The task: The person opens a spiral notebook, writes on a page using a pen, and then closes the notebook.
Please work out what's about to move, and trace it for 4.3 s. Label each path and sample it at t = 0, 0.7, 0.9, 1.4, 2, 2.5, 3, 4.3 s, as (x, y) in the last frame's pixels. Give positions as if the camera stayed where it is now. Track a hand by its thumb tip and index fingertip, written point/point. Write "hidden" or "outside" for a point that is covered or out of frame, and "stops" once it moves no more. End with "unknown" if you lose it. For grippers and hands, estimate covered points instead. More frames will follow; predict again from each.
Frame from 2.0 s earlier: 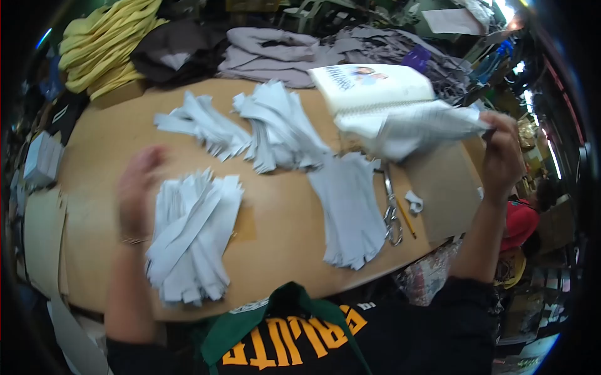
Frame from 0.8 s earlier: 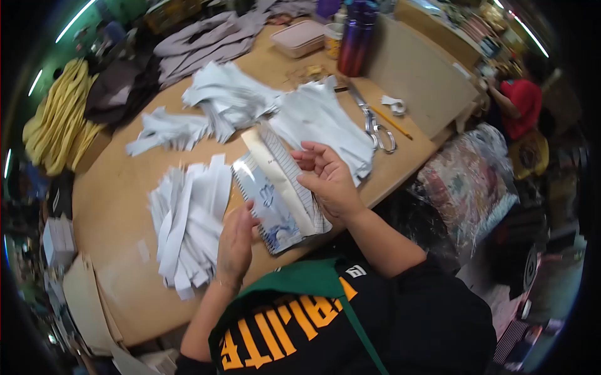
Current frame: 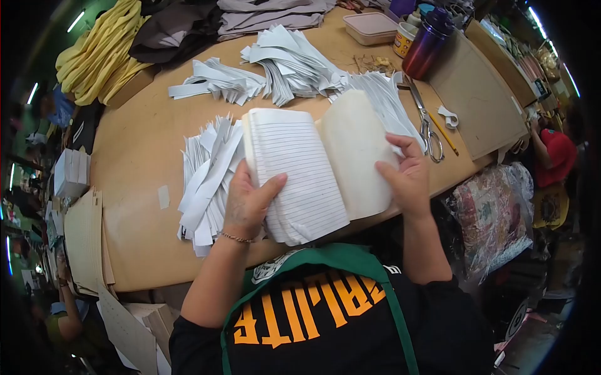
spiral notebook: (321, 169) (340, 175) (339, 173) (338, 176) (324, 176) (324, 176) (337, 181) (354, 183)
clear ballpoint pen with black end: hidden (354, 173) (354, 173) (354, 175) (364, 216) (461, 138) (339, 124) (353, 142)
left hand: (285, 175)/(274, 156) (286, 201)/(259, 164) (287, 203)/(257, 167) (286, 224)/(285, 200) (322, 230)/(317, 220) (326, 222)/(314, 219) (327, 220)/(318, 214) (302, 191)/(308, 199)
right hand: (380, 166)/(386, 138) (447, 129)/(449, 123) (446, 133)/(450, 124) (351, 153)/(349, 142) (344, 231)/(327, 220) (486, 134)/(457, 123) (324, 108)/(319, 119) (336, 118)/(328, 128)

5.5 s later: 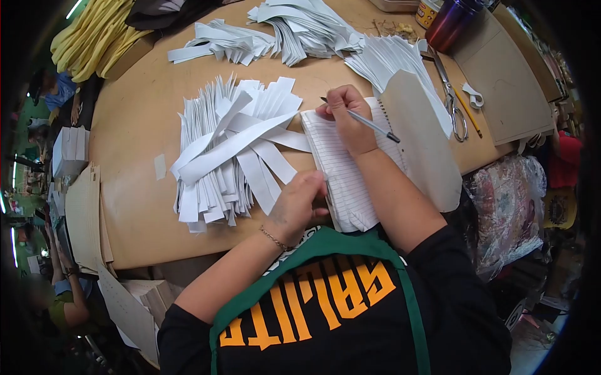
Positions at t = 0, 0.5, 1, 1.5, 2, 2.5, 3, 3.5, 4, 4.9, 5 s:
clear ballpoint pen with black end: (362, 120) (358, 112) (360, 106) (354, 103) (341, 104) (346, 101) (345, 97) (337, 99) (342, 97) stops
left hand: (316, 172)/(325, 187) (329, 184)/(325, 177) (325, 176)/(320, 168) (323, 176)/(317, 166) (323, 176)/(315, 169) (322, 174)/(314, 168) (321, 169)/(312, 161) stops
right hand: (330, 91)/(327, 101) (330, 90)/(322, 106) (319, 95)/(332, 110) (307, 106)/(325, 112) (300, 112)/(319, 117) (304, 108)/(322, 114) (302, 110)/(322, 114) (298, 114)/(316, 118) (304, 108)/(321, 115) stops

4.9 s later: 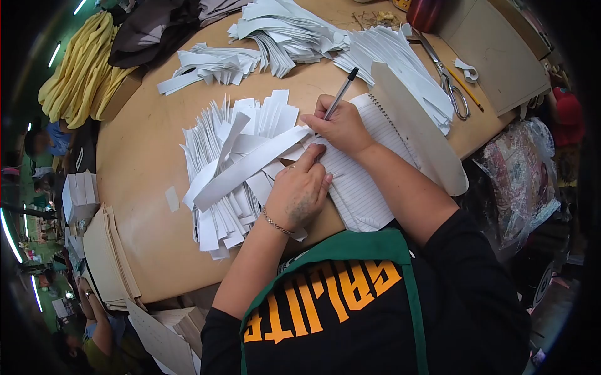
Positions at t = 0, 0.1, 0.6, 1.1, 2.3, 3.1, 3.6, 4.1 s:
clear ballpoint pen with black end: (338, 98) (340, 98) (341, 100) (336, 98) (334, 98) (333, 98) (353, 95) (343, 104)
right hand: (304, 118)/(322, 122) (304, 117)/(323, 121) (306, 117)/(323, 121) (302, 120)/(321, 124) (306, 119)/(320, 123) (308, 117)/(321, 121) (310, 100)/(327, 108) (308, 118)/(325, 122)

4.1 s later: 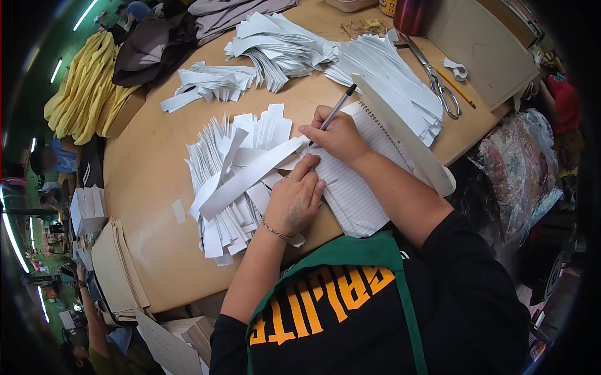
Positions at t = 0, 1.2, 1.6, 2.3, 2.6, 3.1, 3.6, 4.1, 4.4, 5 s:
clear ballpoint pen with black end: (333, 113) (340, 112) (337, 109) (336, 108) (334, 110) (335, 107) (338, 105) (336, 107) (334, 108) (345, 100)
right hand: (301, 129)/(318, 133) (305, 116)/(317, 118) (303, 125)/(320, 127) (305, 124)/(321, 127) (304, 127)/(319, 130) (308, 125)/(322, 128) (308, 122)/(323, 127) (309, 123)/(323, 127) (308, 124)/(323, 128) (314, 117)/(327, 122)

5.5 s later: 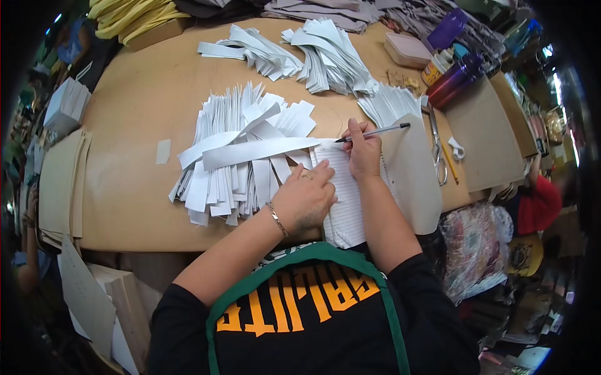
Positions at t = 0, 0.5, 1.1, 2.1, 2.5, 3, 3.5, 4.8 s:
clear ballpoint pen with black end: (373, 132) (372, 135) (371, 136) (360, 142) stops
right hand: (352, 119)/(353, 132) (343, 125)/(351, 135) (341, 125)/(350, 136) (325, 139)/(340, 146) (324, 141)/(334, 149) (326, 140)/(336, 148) stops

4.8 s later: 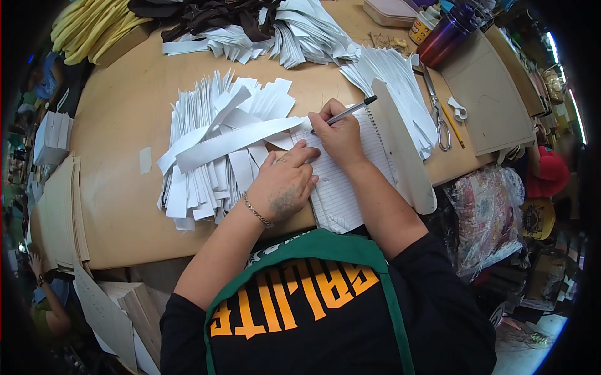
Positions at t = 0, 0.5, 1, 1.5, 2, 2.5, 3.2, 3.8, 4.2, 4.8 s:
clear ballpoint pen with black end: (344, 113) (368, 103) (349, 111) (350, 110) (350, 111) (351, 110) (387, 107) (375, 154) (364, 153) (376, 197)
right hand: (311, 116)/(322, 123) (330, 94)/(343, 106) (314, 115)/(327, 121) (316, 112)/(329, 122) (319, 113)/(331, 121) (321, 112)/(332, 120) (349, 93)/(357, 108) (321, 157)/(336, 165) (323, 167)/(336, 173) (368, 195)/(330, 199)

